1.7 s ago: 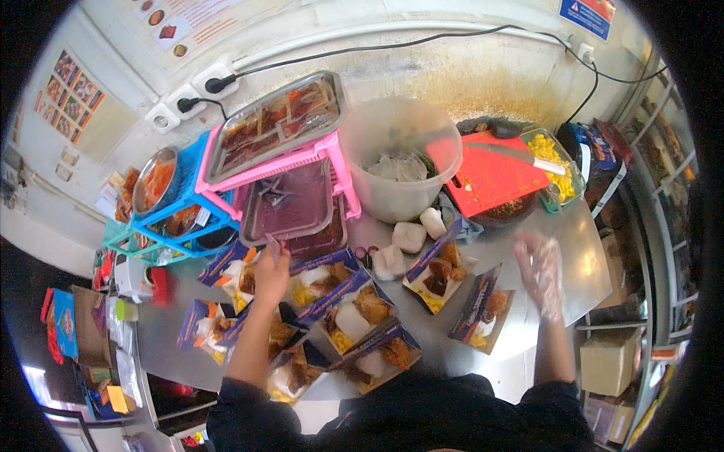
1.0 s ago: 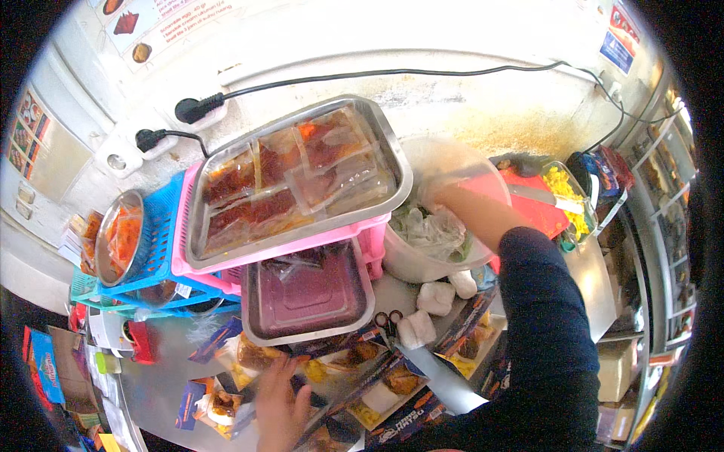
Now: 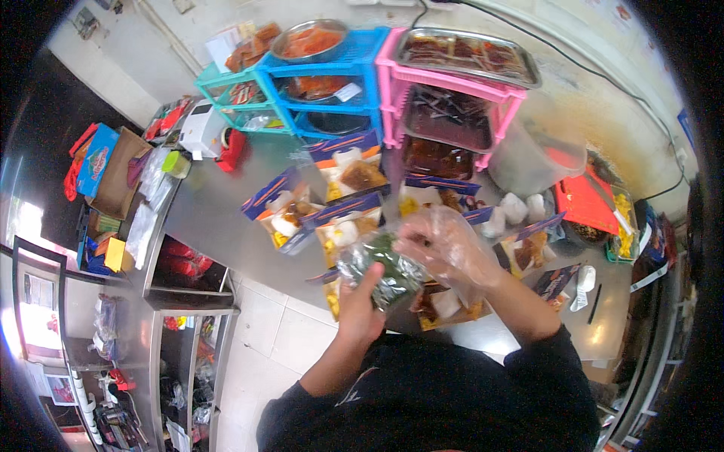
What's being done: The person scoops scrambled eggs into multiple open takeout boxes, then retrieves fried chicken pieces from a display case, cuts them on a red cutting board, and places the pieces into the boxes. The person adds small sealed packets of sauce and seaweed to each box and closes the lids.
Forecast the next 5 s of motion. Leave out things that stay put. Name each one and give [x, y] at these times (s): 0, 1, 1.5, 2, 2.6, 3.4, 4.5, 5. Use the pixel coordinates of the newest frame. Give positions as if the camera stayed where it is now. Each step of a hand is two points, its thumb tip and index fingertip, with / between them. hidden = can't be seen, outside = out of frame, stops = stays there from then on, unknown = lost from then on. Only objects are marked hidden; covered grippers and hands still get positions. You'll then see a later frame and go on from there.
bunch of seaweed packets: [382, 269] [274, 256] [300, 222] hidden hidden hidden hidden hidden
bunch of seaweed packets: hidden hidden hidden hidden [519, 166] [557, 105] [319, 220] [340, 231]
left hand: [376, 266]/[375, 251] [271, 253]/[270, 242] [298, 210]/[309, 208] [355, 176]/[354, 170] [358, 186]/[354, 171] [429, 202]/[426, 190] [325, 220]/[333, 214] [341, 230]/[348, 224]
right hand: [398, 248]/[398, 232] [318, 223]/[314, 211] [377, 293]/[384, 282] [460, 281]/[469, 257] [510, 150]/[513, 152] [573, 110]/[569, 106] [442, 195]/[439, 194] [449, 198]/[448, 191]

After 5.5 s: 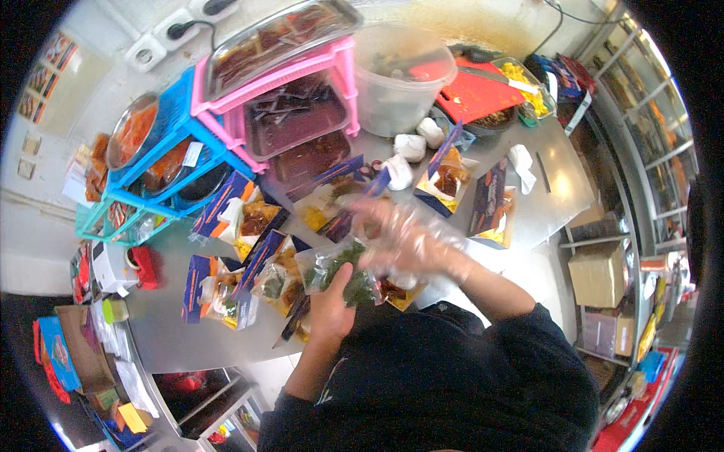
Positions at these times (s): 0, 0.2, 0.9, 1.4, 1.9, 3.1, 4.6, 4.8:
blue printed takeout box: [215, 294] [215, 294] [215, 294] [215, 294] [215, 294] [215, 323] [238, 334] [238, 329]
bunch of seaweed packets: [339, 273] [362, 265] [401, 244] [437, 218] hidden hidden hidden hidden
left hand: [343, 265]/[342, 252] [354, 262]/[367, 251] [407, 238]/[386, 223] [444, 210]/[436, 204] [446, 60]/[444, 39] [196, 357]/[179, 345] [200, 327]/[204, 316] [201, 326]/[198, 321]
right hand: [366, 248]/[360, 220] [388, 243]/[387, 225] [438, 233]/[436, 224] [482, 181]/[481, 161] [524, 209]/[529, 198] [223, 361]/[223, 342] [245, 329]/[253, 316] [245, 320]/[262, 310]

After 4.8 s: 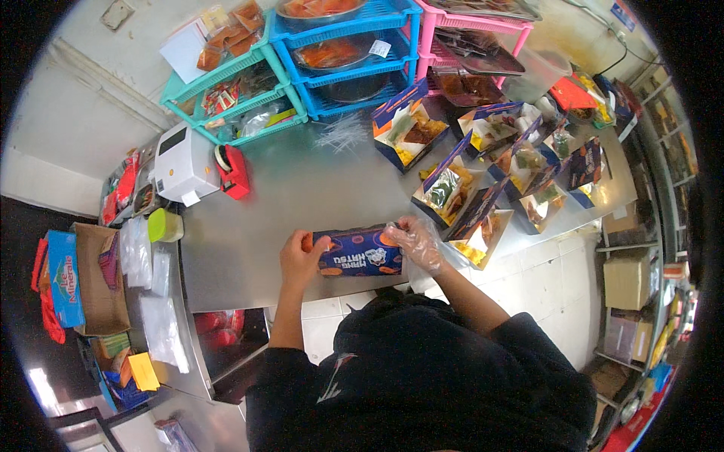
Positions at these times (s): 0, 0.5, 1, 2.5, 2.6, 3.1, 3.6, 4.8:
blue printed takeout box: [358, 252] [387, 272] [348, 290] [289, 217] stops
blue printed takeout box: [480, 229] [480, 229] [480, 229] [485, 252] [484, 269] [391, 261] [383, 265] [398, 287]
left hand: [323, 237]/[312, 235] [352, 265]/[350, 274] [316, 267]/[346, 264] [270, 221]/[258, 212] [312, 230]/[301, 211] [369, 299]/[375, 270] [346, 300]/[338, 272] [367, 248]/[367, 254]
right hand: [390, 231]/[399, 229] [409, 268]/[427, 241] [392, 286]/[404, 243] [499, 283]/[503, 275] [506, 292]/[506, 279] [418, 254]/[416, 236] [415, 306]/[426, 283] [424, 274]/[442, 264]

